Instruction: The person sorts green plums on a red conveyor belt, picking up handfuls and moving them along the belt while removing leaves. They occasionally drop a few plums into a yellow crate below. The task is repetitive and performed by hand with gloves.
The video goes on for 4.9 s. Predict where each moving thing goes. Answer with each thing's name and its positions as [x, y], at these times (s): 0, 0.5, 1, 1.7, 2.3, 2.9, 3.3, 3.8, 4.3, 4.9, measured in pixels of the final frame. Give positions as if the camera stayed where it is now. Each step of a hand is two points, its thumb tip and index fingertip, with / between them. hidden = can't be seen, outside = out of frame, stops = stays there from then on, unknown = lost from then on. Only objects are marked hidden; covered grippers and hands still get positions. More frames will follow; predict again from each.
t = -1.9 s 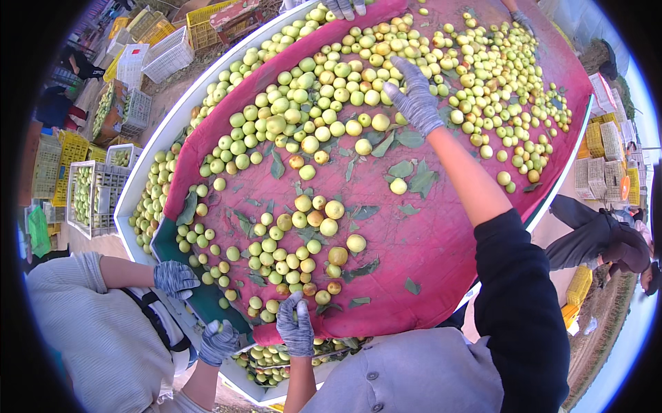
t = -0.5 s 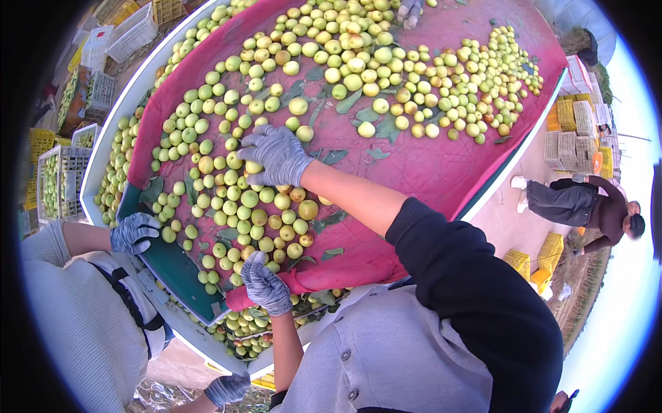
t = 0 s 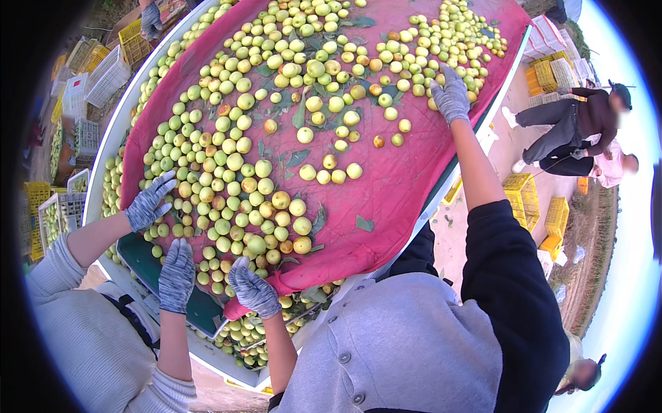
handful of green plums: hidden hidden [311, 229] [293, 255] [281, 259] [274, 235] [269, 283] [274, 290] [301, 264] [276, 288]
small green leaf: hidden hidden hidden hidden hidden [265, 90] [221, 108] [292, 132] [312, 253] [280, 276]
left hand: [247, 269]/[245, 260] [248, 272]/[245, 263] [273, 228]/[300, 202] [263, 254]/[286, 247] [251, 249]/[265, 233] [245, 237]/[253, 208] [249, 285]/[253, 266] [255, 281]/[255, 261] [278, 254]/[288, 223] [254, 279]/[260, 255]
right hand: [430, 80]/[441, 64] [376, 54]/[374, 46] [339, 165]/[324, 144] [437, 51]/[441, 49] [439, 52]/[438, 52] [272, 103]/[261, 75] [236, 109]/[228, 103] [296, 134]/[292, 128] [319, 254]/[298, 240] [350, 179]/[345, 148]

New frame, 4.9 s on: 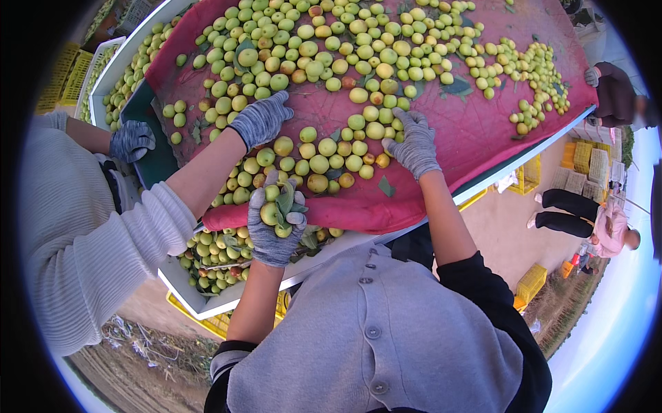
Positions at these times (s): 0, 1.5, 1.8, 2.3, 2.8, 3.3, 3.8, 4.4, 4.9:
left hand: [257, 192]/[274, 170] [220, 326]/[207, 326] [253, 277]/[243, 278] [322, 197]/[322, 170] [334, 100]/[312, 70] [317, 98]/[312, 87] [437, 120]/[435, 95] [409, 138]/[404, 121] [437, 114]/[431, 105]
right hand: [389, 142]/[398, 112] [451, 135]/[455, 120] [453, 151]/[459, 140] [452, 148]/[452, 149] [458, 148]/[458, 150] [467, 125]/[471, 108] [461, 134]/[461, 126] [466, 92]/[468, 85] [474, 87]/[484, 75]

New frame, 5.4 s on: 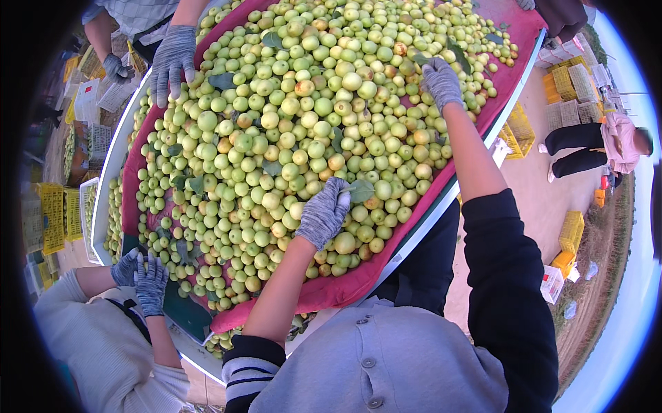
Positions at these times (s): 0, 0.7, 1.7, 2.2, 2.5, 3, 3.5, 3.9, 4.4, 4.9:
green leaf: [361, 191] hidden [335, 195] [359, 201] hidden hidden hidden hidden hidden hidden
handful of green plums: hidden hidden [333, 186] [356, 185] [339, 203] [218, 193] [311, 235] [307, 227] [291, 230] [285, 222]
large dark green leaf: [459, 57] [459, 57] [459, 57] [459, 57] [459, 57] [459, 57] [455, 51] [387, 17] hidden hidden
left hand: [345, 191]/[343, 184] [338, 150]/[340, 126] [322, 170]/[331, 167] [332, 166]/[344, 157] [323, 177]/[334, 188] [197, 167]/[211, 167] [298, 212]/[312, 214] [295, 207]/[311, 202] [274, 217]/[289, 207] [267, 206]/[285, 209]
right hand: [420, 66]/[421, 65] [390, 114]/[395, 101] [356, 146]/[360, 127] [429, 132]/[434, 97] [431, 128]/[428, 119] [401, 79]/[391, 72] [455, 58]/[458, 56] [393, 21]/[392, 11] [280, 48]/[283, 45] [335, 27]/[333, 23]

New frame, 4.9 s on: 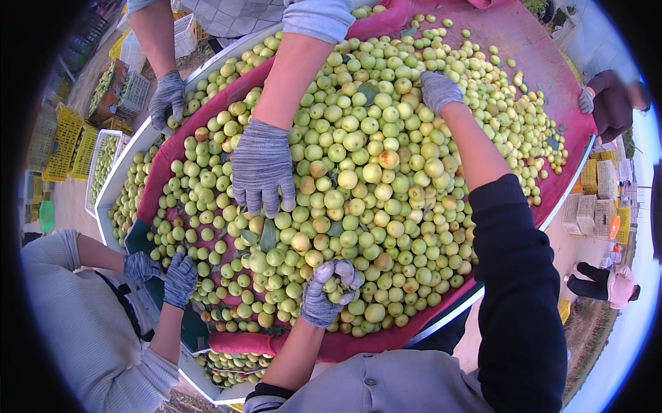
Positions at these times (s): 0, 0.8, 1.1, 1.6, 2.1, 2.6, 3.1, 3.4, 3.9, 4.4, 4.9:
bunch of green leaves: hidden [379, 84] [376, 123] [366, 203] [379, 221] [390, 237] [463, 220] [415, 217] [350, 266] [324, 299] [325, 334]
handful of plums and leaves: hidden hidden hidden hidden hidden [299, 206] [303, 231] [305, 244] [281, 303] [317, 316] [324, 320]
left hand: [322, 267]/[338, 275] [301, 185]/[283, 162] [297, 165]/[280, 146] [294, 172]/[283, 154] [304, 186]/[299, 178] [300, 222]/[299, 203] [312, 211]/[307, 194] [310, 245]/[308, 231] [283, 299]/[285, 291] [302, 303]/[307, 290] [310, 310]/[327, 303]
right hand: [425, 90]/[423, 83] [383, 79]/[387, 78] [341, 175]/[338, 164] [369, 198]/[365, 186] [337, 225]/[345, 215] [393, 218]/[391, 214] [484, 201]/[481, 198] [424, 216]/[422, 198] [334, 276]/[337, 263] [321, 301]/[318, 294] [325, 287]/[325, 278]

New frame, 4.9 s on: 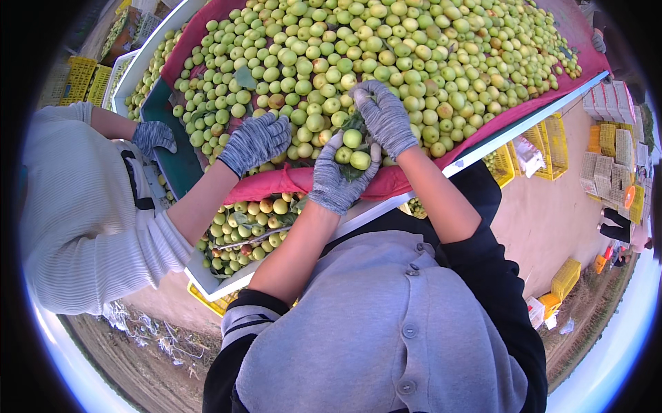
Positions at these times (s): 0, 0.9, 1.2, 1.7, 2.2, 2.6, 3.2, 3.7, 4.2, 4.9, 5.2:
bunch of green leaves: [352, 170] [347, 177] [345, 179] [305, 196] [261, 309] hidden hidden hidden hidden hidden hidden
handful of plums and leaves: [352, 151] [343, 186] [339, 201] [296, 215] [250, 296] hidden hidden hidden hidden hidden hidden
left hand: [337, 136]/[356, 129] [338, 156]/[371, 151] [325, 171]/[336, 161] [283, 191]/[287, 176] [261, 304]/[265, 299] [247, 329]/[243, 321] [281, 306]/[280, 307] [346, 152]/[345, 116] [298, 152]/[301, 128] [313, 111]/[313, 100] [305, 139]/[305, 125]
right hand: [356, 94]/[356, 93] [337, 185]/[347, 149] [342, 146]/[354, 102] [358, 119]/[363, 107] [377, 106]/[373, 88] [354, 156]/[348, 136] [334, 100]/[342, 63] [423, 158]/[431, 111] [347, 97]/[345, 94] [409, 140]/[404, 122] [383, 156]/[376, 120]

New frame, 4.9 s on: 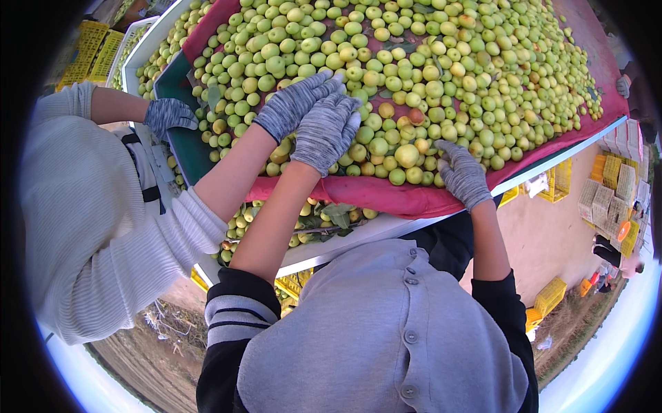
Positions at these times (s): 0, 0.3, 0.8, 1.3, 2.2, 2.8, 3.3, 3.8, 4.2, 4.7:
left hand: [355, 117]/[355, 105] [339, 143]/[340, 127] [278, 104]/[292, 89] [265, 90]/[273, 79] [316, 169]/[318, 139] [368, 165]/[378, 144] [325, 159]/[326, 132] [377, 174]/[392, 146] [311, 131]/[316, 108] [337, 136]/[380, 125]
right hand: [440, 160]/[438, 141] [412, 170]/[412, 133] [415, 169]/[415, 135] [413, 168]/[414, 137] [479, 150]/[482, 139] [411, 166]/[411, 136] [481, 128]/[489, 101] [486, 120]/[491, 96] [461, 157]/[456, 130] [377, 141]/[377, 110]

